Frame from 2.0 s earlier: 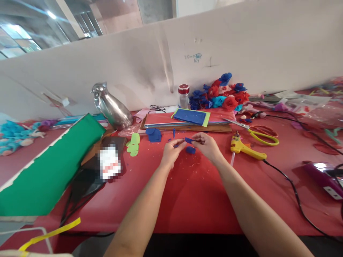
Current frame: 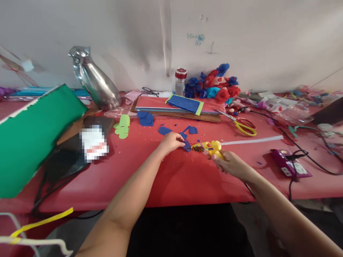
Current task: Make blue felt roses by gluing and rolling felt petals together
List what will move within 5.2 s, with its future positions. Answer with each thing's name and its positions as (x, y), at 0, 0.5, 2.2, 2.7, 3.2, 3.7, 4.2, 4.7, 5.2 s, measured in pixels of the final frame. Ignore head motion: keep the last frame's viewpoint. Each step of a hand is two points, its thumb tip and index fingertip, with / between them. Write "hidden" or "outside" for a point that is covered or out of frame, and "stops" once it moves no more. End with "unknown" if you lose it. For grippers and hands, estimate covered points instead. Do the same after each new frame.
yellow hot glue gun: (213, 149) (211, 148) (225, 135) stops
blue felt rose bud on a thin stick: (185, 130) (187, 130) (172, 118) (177, 114) (179, 114) (186, 120) stops
blue felt petal: (186, 143) (186, 144) (179, 129) (191, 122) (190, 120) stops
left hand: (185, 145)/(184, 144) (185, 148)/(185, 145) (176, 130)/(177, 125) (174, 124)/(177, 126) (177, 123)/(178, 126) (184, 126)/(181, 128) (186, 128)/(183, 128) stops
right hand: (210, 155)/(211, 161) (208, 154)/(215, 162) (194, 130)/(192, 123) (193, 120)/(190, 122) (193, 117)/(191, 118) (192, 116)/(192, 121) (192, 116)/(191, 122) (193, 116)/(193, 122) (197, 113)/(194, 118)

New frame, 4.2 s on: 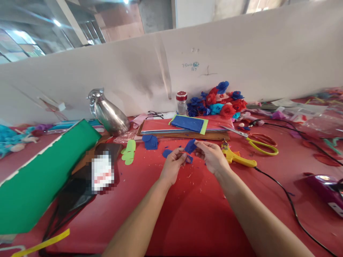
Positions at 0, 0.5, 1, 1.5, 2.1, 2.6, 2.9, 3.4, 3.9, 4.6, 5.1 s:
blue felt rose bud on a thin stick: (189, 146) (190, 146) (189, 146) (185, 143) (184, 142) (185, 143) (184, 142) (182, 142) (186, 143) stops
blue felt petal: (191, 146) (192, 147) (191, 146) (186, 143) (184, 142) (185, 142) (185, 142) (183, 142) (188, 143) stops
right hand: (194, 141)/(194, 146) (195, 141)/(196, 146) (199, 138)/(197, 141) (189, 147)/(190, 149) (186, 150)/(187, 150) (185, 151)/(186, 154) (184, 150)/(183, 151) (179, 178)/(168, 178) (190, 150)/(190, 147) (188, 150)/(189, 151) (188, 150)/(191, 152)

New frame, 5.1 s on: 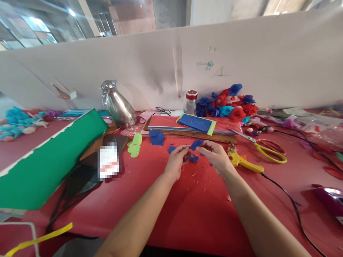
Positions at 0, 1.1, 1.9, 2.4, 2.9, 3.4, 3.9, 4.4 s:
right hand: (197, 148)/(199, 150) (193, 150)/(195, 146) (193, 149)/(193, 152) (193, 150)/(192, 150) (192, 149)/(193, 144) (193, 147)/(195, 149) (193, 149)/(195, 150) (193, 148)/(192, 151)

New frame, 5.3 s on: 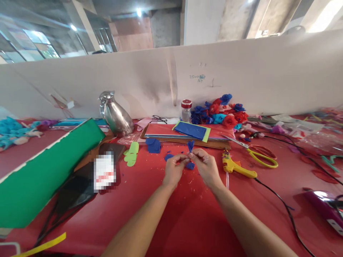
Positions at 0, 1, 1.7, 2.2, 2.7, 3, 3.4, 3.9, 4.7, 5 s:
blue felt rose bud on a thin stick: (191, 146) (192, 147) (183, 142) (178, 140) (179, 140) (176, 139) (174, 140) (178, 140) (164, 135) (165, 141)
blue felt petal: (191, 146) (192, 147) (183, 142) (178, 140) (179, 140) (176, 139) (174, 140) (178, 140) (164, 135) (165, 141)
left hand: (191, 157)/(191, 159) (191, 159)/(191, 160) (183, 155)/(183, 155) (180, 152)/(180, 153) (178, 152)/(178, 154) (175, 150)/(175, 153) (173, 151)/(173, 154) (177, 151)/(175, 154) (165, 147)/(164, 149) (176, 153)/(172, 154)
right hand: (190, 155)/(190, 159) (190, 154)/(188, 156) (216, 147)/(216, 156) (192, 154)/(190, 153) (202, 155)/(198, 158) (199, 151)/(201, 137) (203, 162)/(201, 161) (202, 159)/(199, 160) (192, 164)/(192, 168) (195, 163)/(193, 165)

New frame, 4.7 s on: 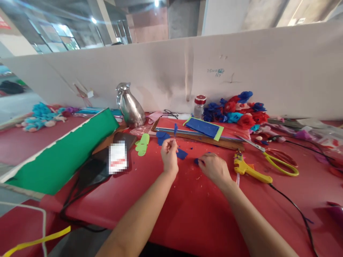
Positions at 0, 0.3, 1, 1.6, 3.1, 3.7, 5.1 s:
yellow hot glue gun: (249, 171) (249, 171) (249, 171) (249, 171) (246, 168) (234, 182) (237, 180)
blue felt rose bud on a thin stick: (176, 129) (176, 135) (190, 138) (190, 138) (203, 149) (202, 148) (204, 150)
blue felt petal: (176, 129) (176, 135) (190, 138) (190, 138) (203, 149) (202, 148) (204, 150)
blue felt petal: (197, 161) (200, 160) (201, 154) (198, 153) (206, 170) (203, 170) (204, 170)
left hand: (176, 141)/(174, 143) (186, 147)/(182, 149) (199, 153)/(197, 152) (199, 152)/(197, 151) (204, 165)/(204, 166) (201, 166)/(202, 168) (201, 169)/(203, 168)
right hand: (201, 161)/(200, 165) (204, 160)/(201, 162) (200, 150)/(200, 153) (198, 157)/(199, 155) (251, 176)/(248, 166) (227, 189)/(232, 195) (229, 186)/(235, 194)

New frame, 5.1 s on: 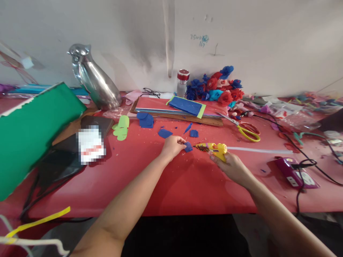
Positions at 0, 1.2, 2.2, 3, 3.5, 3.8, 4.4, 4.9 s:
yellow hot glue gun: (218, 150) (222, 138) (233, 140) stops
blue felt rose bud on a thin stick: (188, 128) (182, 123) (177, 116) (186, 119) (186, 120) (187, 121) stops
blue felt petal: (188, 128) (182, 123) (177, 116) (186, 119) (186, 120) hidden hidden hidden
blue felt petal: (188, 146) (186, 140) (195, 122) (192, 122) stops
left hand: (186, 147)/(187, 145) (184, 141)/(185, 139) (178, 124)/(177, 131) (187, 129)/(183, 136) (186, 129)/(183, 135) stops
right hand: (211, 156)/(215, 162) (228, 145)/(224, 140) (199, 120)/(196, 122) (196, 120)/(193, 125) (197, 120)/(192, 123) (196, 121)/(192, 125) (196, 122)/(192, 125) (195, 129)/(191, 128)

